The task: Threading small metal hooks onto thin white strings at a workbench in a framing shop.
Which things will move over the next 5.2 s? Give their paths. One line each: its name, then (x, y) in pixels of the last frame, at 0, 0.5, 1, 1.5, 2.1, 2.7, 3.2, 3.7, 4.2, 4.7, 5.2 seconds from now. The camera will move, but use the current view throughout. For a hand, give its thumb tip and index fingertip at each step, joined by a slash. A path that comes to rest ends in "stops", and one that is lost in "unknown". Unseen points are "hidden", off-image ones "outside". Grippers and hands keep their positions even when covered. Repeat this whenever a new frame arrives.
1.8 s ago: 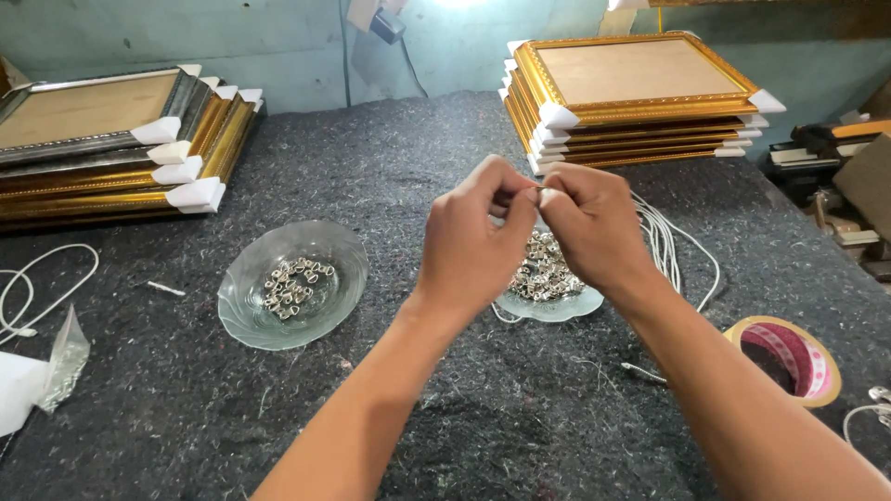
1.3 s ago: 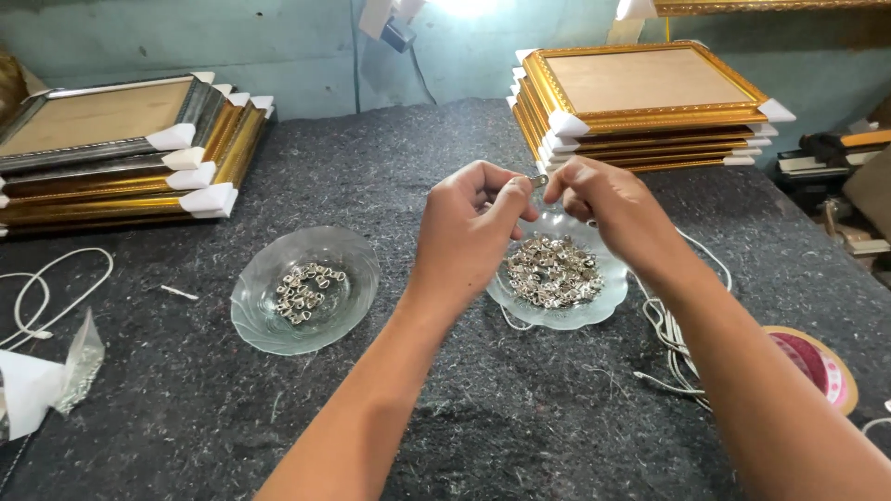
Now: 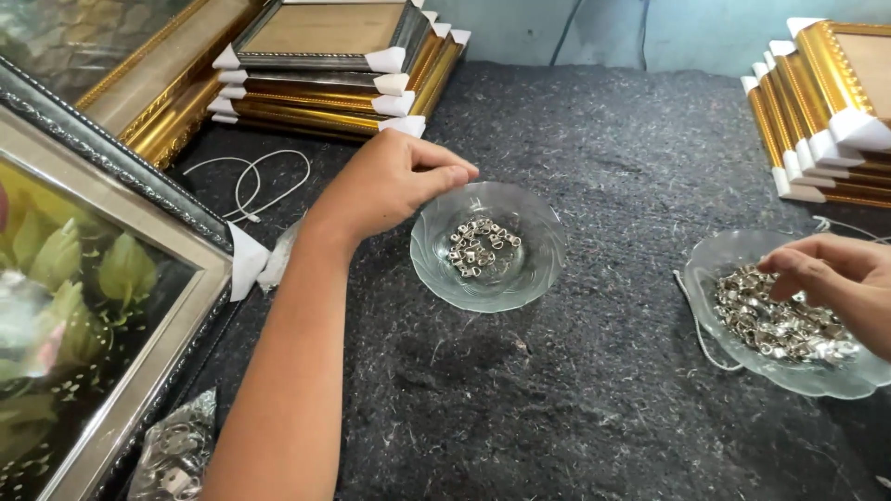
small metal hook: hidden hidden hidden hidden hidden hidden (836, 282) (823, 257) (859, 211) (872, 226) outside
small metal ring: hidden hidden hidden hidden hidden hidden hidden hidden (879, 253) outside outside
left hand: (469, 177)/(480, 176) (441, 108)/(440, 148) (627, 132)/(538, 200) outside/(822, 198) (823, 259)/(781, 266) (825, 270)/(785, 273) (810, 286)/(823, 274) (815, 270)/(827, 256) (819, 223)/(842, 204) (854, 226)/(848, 210) (873, 226)/(847, 212)
right hand: (775, 254)/(761, 269) (814, 244)/(797, 254) (882, 259)/(874, 266) (844, 312)/(842, 320) (806, 320)/(802, 312) (811, 341)/(793, 324) (833, 299)/(839, 303) (799, 345)/(798, 339) outside/(864, 249) outside outside

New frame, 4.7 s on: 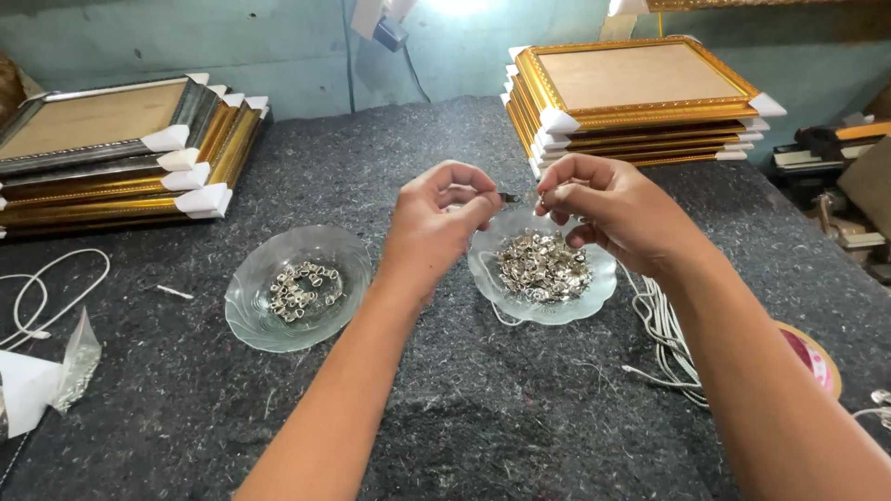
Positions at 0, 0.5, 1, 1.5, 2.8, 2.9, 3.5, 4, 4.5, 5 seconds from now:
small metal hook: (505, 198) (514, 196) (519, 192) (520, 191) (532, 173) (535, 174) (536, 170) (525, 176) stops
left hand: (493, 201)/(492, 190) (499, 198)/(491, 192) (505, 196)/(502, 187) (502, 191)/(499, 183) (529, 181)/(527, 178) (532, 179)/(531, 181) (530, 176)/(534, 181) (517, 187)/(524, 191) (508, 184)/(513, 178) (511, 177)/(515, 171)
right hand: (545, 198)/(539, 193) (542, 197)/(535, 179) (537, 195)/(531, 176) (534, 205)/(535, 172) (522, 201)/(530, 156) (523, 202)/(527, 165) (531, 177)/(533, 165) (535, 173)/(531, 171) (534, 160)/(517, 154) (525, 177)/(534, 167)

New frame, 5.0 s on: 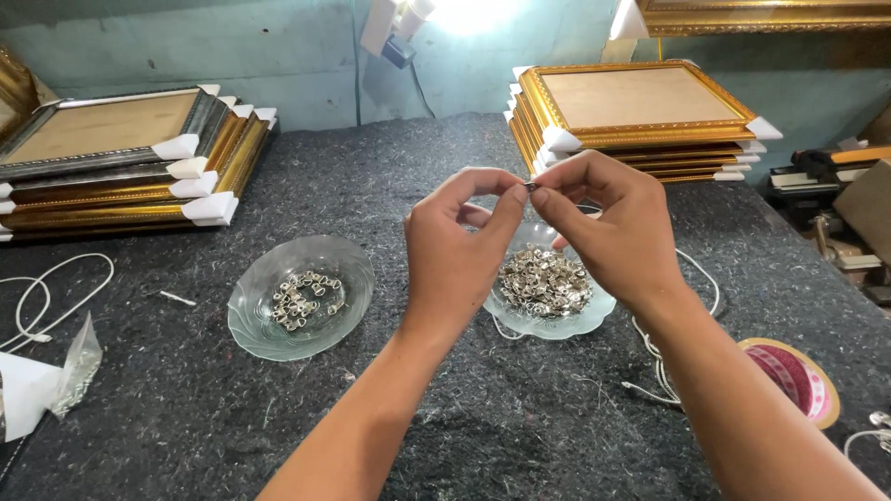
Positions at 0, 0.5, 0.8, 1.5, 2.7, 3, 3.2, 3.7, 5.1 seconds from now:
small metal hook: (530, 186) (544, 202) (547, 206) (565, 198) (546, 205) (542, 207) (536, 205) (521, 201) (508, 181)
left hand: (518, 193)/(522, 187) (529, 198)/(538, 198) (532, 201)/(538, 203) (555, 212)/(563, 209) (536, 191)/(531, 206) (533, 195)/(534, 232) (539, 211)/(518, 237) (510, 185)/(515, 229) (502, 186)/(502, 183)
right hand: (531, 193)/(539, 184) (556, 210)/(547, 222) (550, 218)/(564, 236) (579, 202)/(577, 226) (558, 215)/(563, 235) (542, 221)/(547, 247) (544, 226)/(548, 256) (540, 206)/(528, 240) (558, 219)/(570, 240)

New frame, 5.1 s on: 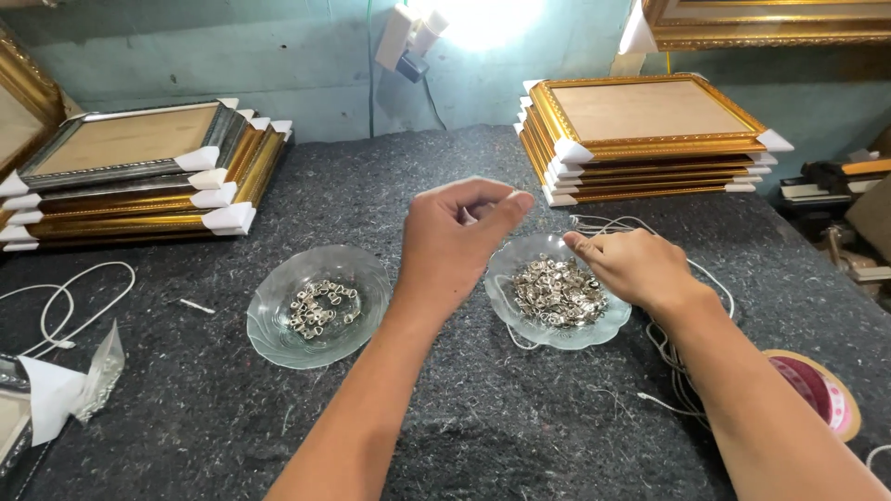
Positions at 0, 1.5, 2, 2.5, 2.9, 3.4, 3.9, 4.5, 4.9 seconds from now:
small metal hook: (529, 196) (277, 263) hidden hidden hidden hidden hidden hidden hidden
small metal hook: hidden hidden hidden hidden hidden hidden (555, 294) (530, 273) (508, 262)
left hand: (524, 202)/(523, 198) (263, 259)/(273, 258) (241, 246)/(254, 250) (314, 250)/(315, 232) (439, 286)/(431, 241) (526, 265)/(511, 231) (513, 266)/(500, 239) (537, 280)/(531, 270) (511, 266)/(501, 256)

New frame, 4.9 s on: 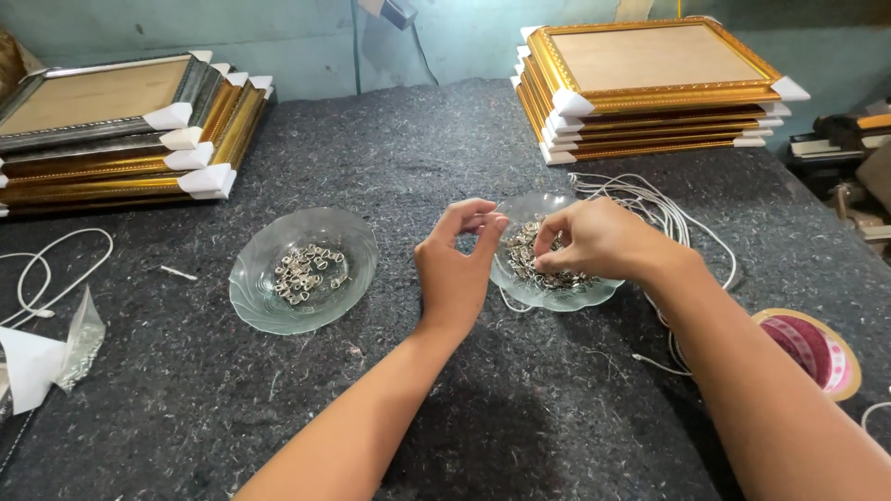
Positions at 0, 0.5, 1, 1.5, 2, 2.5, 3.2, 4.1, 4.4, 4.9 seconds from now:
small metal hook: (501, 217) (478, 184) (505, 162) (527, 168) (522, 172) (524, 168) (525, 163) (537, 161) (528, 169) (518, 157)
small metal ring: (537, 267) (542, 227) (548, 155) (538, 169) hidden hidden hidden hidden hidden hidden
left hand: (505, 222)/(494, 211) (481, 185)/(475, 186) (511, 168)/(502, 153) (529, 171)/(523, 152) (521, 166)/(514, 151) (511, 152)/(498, 138) (522, 173)/(513, 159) (534, 176)/(536, 179) (532, 175)/(534, 186) (511, 170)/(514, 160)
right hand: (539, 268)/(545, 265) (542, 234)/(546, 230) (559, 160)/(555, 142) (544, 172)/(537, 151) (529, 182)/(522, 160) (526, 172)/(536, 159) (528, 180)/(546, 145) (530, 172)/(538, 149) (533, 170)/(537, 161) (514, 164)/(515, 159)

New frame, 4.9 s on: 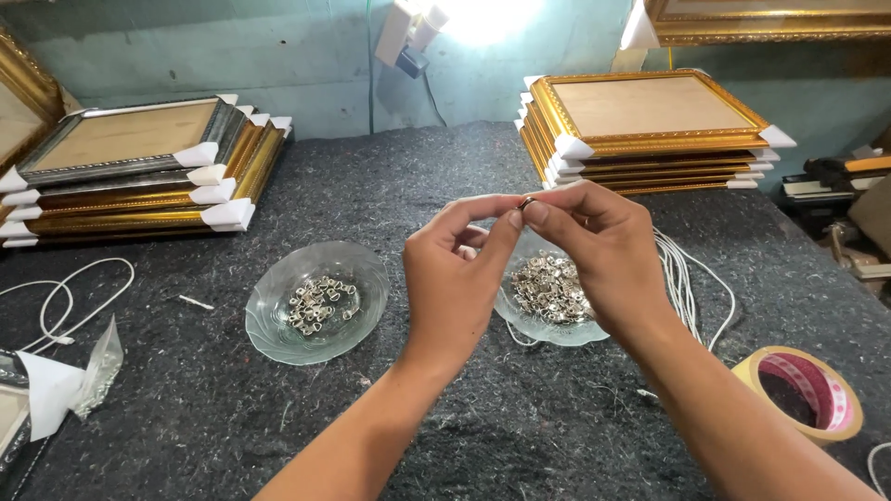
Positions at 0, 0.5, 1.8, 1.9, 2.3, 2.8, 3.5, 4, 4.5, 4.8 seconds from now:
small metal hook: (525, 203) (518, 205) (545, 237) (544, 237) (542, 230) (545, 247) (512, 269) (500, 250) (504, 254) (507, 256)
left hand: (519, 216)/(522, 207) (510, 217)/(513, 212) (533, 252)/(536, 280) (533, 247)/(536, 279) (532, 245)/(523, 273) (537, 261)/(520, 279) (507, 283)/(507, 297) (498, 265)/(504, 275) (502, 267)/(511, 271) (503, 268)/(514, 271)
right hand: (522, 209)/(522, 204) (525, 209)/(525, 195) (559, 235)/(541, 252) (559, 238)/(544, 251) (546, 239)/(542, 249) (551, 254)/(560, 276) (527, 278)/(525, 291) (577, 206)/(552, 216) (617, 201)/(572, 218) (605, 209)/(567, 224)

